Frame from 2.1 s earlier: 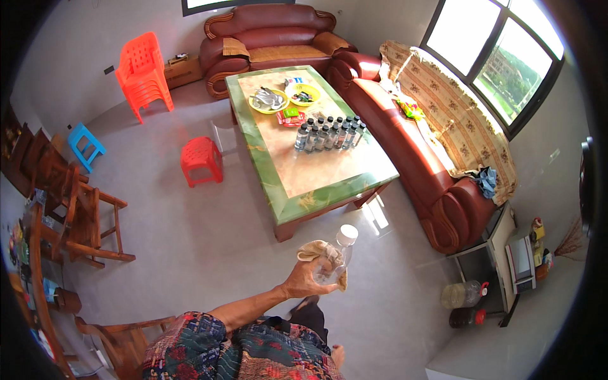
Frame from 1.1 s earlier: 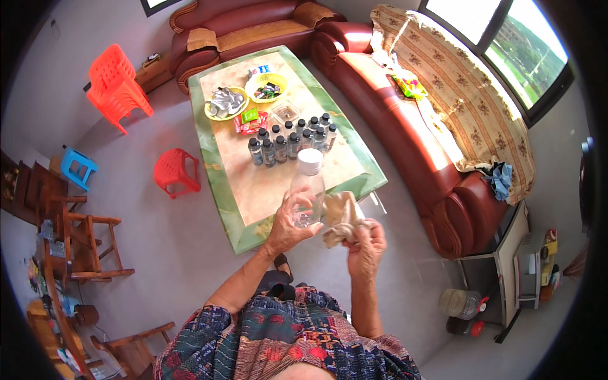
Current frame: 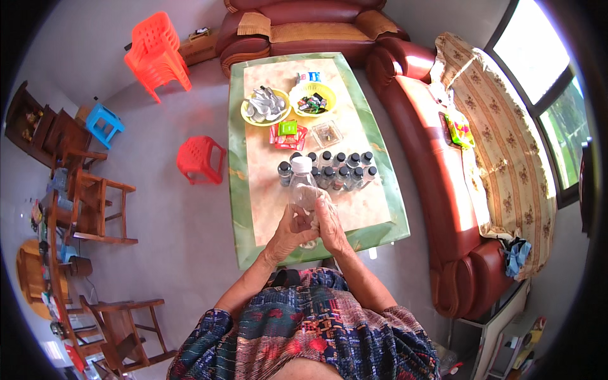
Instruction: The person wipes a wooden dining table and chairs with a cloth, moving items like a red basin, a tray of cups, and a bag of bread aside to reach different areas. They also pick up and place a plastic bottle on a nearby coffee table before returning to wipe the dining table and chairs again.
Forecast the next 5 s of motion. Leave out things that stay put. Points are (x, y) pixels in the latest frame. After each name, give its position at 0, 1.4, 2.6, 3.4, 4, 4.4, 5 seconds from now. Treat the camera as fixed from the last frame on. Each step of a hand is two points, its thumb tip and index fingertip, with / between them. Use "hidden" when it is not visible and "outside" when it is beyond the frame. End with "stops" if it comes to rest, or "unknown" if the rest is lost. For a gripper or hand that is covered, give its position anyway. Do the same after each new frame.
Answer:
clear plastic bottle with white cap: (304, 193) (253, 247) (279, 182) (249, 190) hidden hidden hidden
beige cloth: (316, 201) (293, 257) (343, 253) (250, 255) (143, 269) (100, 250) (83, 264)
left hand: (318, 234)/(309, 215) (268, 229)/(266, 214) (290, 192)/(280, 185) (223, 235)/(215, 230) (130, 295)/(130, 297) (96, 296)/(96, 297) (97, 301)/(89, 309)
right hand: (319, 198)/(306, 189) (278, 262)/(287, 235) (344, 246)/(342, 249) (252, 239)/(245, 240) (132, 256)/(135, 259) (95, 247)/(96, 247) (79, 262)/(81, 262)

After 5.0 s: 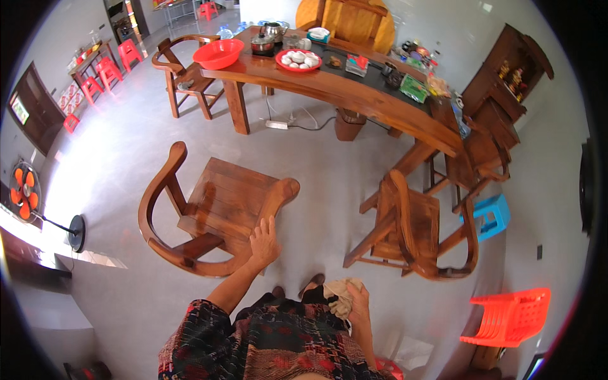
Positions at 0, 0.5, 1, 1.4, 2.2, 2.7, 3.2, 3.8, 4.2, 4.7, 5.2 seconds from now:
beige cloth: (339, 296) (370, 206) (349, 133) (366, 97) (280, 85) (256, 67) (261, 68) (265, 75) (265, 77) (266, 79) (256, 71)
grey rag: (186, 85) (186, 85) (186, 85) (186, 85) (186, 85) (186, 85) (186, 85) (186, 85) (185, 97) (198, 112) (200, 122)
left hand: (279, 245)/(269, 217) (271, 238)/(260, 215) (291, 205)/(280, 193) (286, 191)/(276, 189) (274, 148)/(266, 151) (207, 80)/(202, 88) (201, 66)/(204, 71) (194, 85)/(190, 84) (191, 101)/(184, 98) (194, 110)/(192, 111) (188, 123)/(193, 126)
right hand: (347, 284)/(347, 279) (374, 193)/(371, 191) (348, 125)/(344, 124) (360, 99)/(365, 93) (278, 95)/(274, 83) (246, 74)/(249, 66) (249, 78)/(250, 71) (248, 88)/(257, 80) (246, 89)/(256, 82) (243, 90)/(254, 86) (241, 75)/(249, 69)

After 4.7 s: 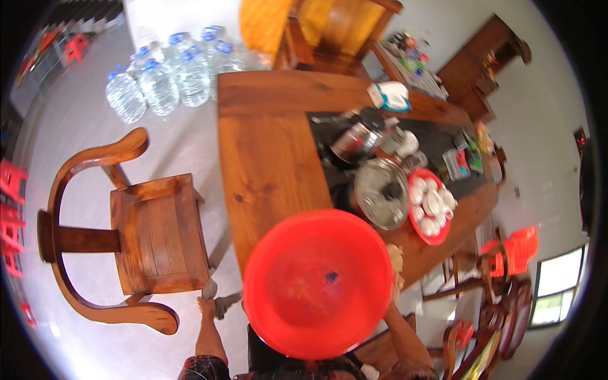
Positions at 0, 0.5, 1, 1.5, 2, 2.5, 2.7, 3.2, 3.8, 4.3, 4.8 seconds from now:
beige cloth: (394, 261) (385, 262) (438, 241) (456, 219) (477, 199) (482, 194) (478, 201) (485, 174) (494, 201) (483, 174) (475, 145)
grey rag: (219, 297) (278, 336) (352, 317) (439, 278) (455, 215) (448, 217) (445, 218) (450, 213) (471, 210) (474, 207) (481, 195)
left hand: (209, 299)/(201, 297) (277, 356)/(271, 343) (356, 321)/(348, 317) (440, 284)/(442, 274) (458, 220)/(456, 216) (454, 223)/(454, 217) (450, 222)/(452, 216) (456, 213)/(457, 211) (475, 212)/(476, 209) (478, 209)/(480, 207) (484, 195)/(486, 193)
right hand: (365, 294)/(373, 275) (368, 286)/(375, 268) (429, 248)/(437, 239) (450, 223)/(454, 215) (472, 202)/(476, 196) (477, 199)/(479, 194) (475, 209)/(476, 201) (482, 176)/(483, 171) (490, 200)/(493, 198) (480, 182)/(481, 174) (474, 149)/(473, 143)

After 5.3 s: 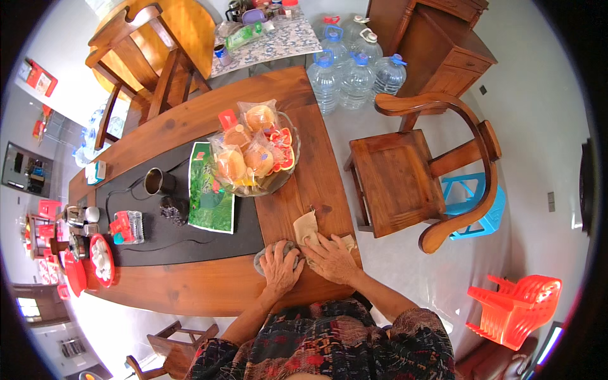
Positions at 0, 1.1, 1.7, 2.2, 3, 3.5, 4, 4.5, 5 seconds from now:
beige cloth: (312, 231) (311, 220) (313, 223) (482, 203) (487, 183) (504, 205) (508, 209) (518, 222) (436, 166)
grey rag: (275, 256) (278, 245) (270, 243) (283, 243) stops
wooden armchair with curved back: (404, 178) (404, 178) (404, 178) (424, 177) (420, 176) (439, 191) (444, 192) (445, 185) (445, 185)
left hand: (302, 260)/(297, 253) (293, 238)/(287, 227) (284, 238)/(275, 230) (328, 228)/(307, 218) (416, 254)/(399, 239) (439, 269)/(422, 252) (450, 270)/(433, 253) (410, 223)/(407, 203) (351, 215)/(316, 196)
right hand: (311, 264)/(306, 247) (322, 247)/(312, 236) (320, 251)/(315, 240) (475, 194)/(480, 193) (482, 169)/(477, 169) (502, 198)/(497, 198) (505, 204)/(502, 204) (521, 205)/(519, 207) (448, 151)/(442, 142)

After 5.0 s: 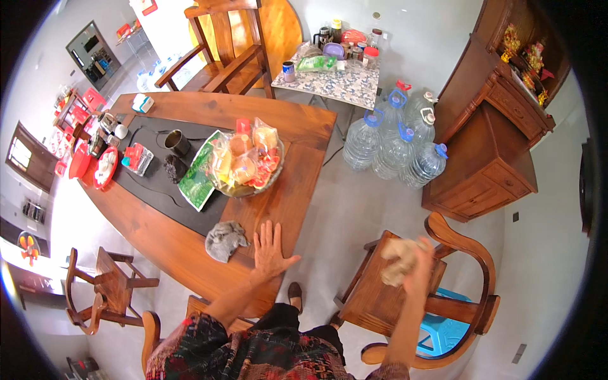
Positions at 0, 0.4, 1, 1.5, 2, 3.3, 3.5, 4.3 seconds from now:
beige cloth: (400, 260) (287, 206) (316, 148) (259, 110) (252, 120) (217, 115) (208, 122) (307, 133)
left hand: (300, 257)/(279, 224) (299, 260)/(276, 228) (303, 262)/(288, 231) (301, 267)/(291, 243) (301, 274)/(289, 250) (303, 237)/(280, 240) (304, 236)/(284, 239) (288, 221)/(266, 219)
right hand: (419, 252)/(421, 241) (278, 221)/(280, 202) (301, 160)/(304, 143) (253, 124)/(248, 111) (253, 136)/(244, 128) (221, 128)/(212, 120) (213, 134)/(205, 128) (310, 153)/(301, 137)

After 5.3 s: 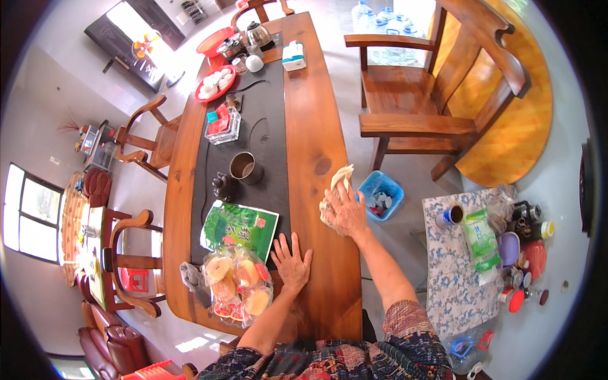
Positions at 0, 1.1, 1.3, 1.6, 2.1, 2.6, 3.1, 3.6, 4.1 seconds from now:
beige cloth: (339, 188) (288, 164) (315, 128) (344, 165) (349, 242) (342, 209) (352, 307) (345, 292) hidden
glass dish of wrapped bread and snacks: (236, 284) (236, 284) (236, 284) (236, 284) (236, 284) (236, 284) (236, 284) (236, 284) (225, 270)
left hand: (310, 251)/(294, 234) (312, 262)/(294, 243) (312, 262)/(295, 242) (312, 259)/(294, 239) (305, 258)/(288, 239) (303, 253)/(287, 235) (306, 243)/(288, 227) (296, 301)/(297, 291) (237, 294)/(245, 283)
right hand: (327, 211)/(329, 192) (283, 178)/(281, 164) (307, 139)/(313, 121) (331, 172)/(348, 153) (344, 242)/(360, 223) (336, 207)/(347, 196) (344, 309)/(366, 292) (322, 307)/(336, 292) unknown

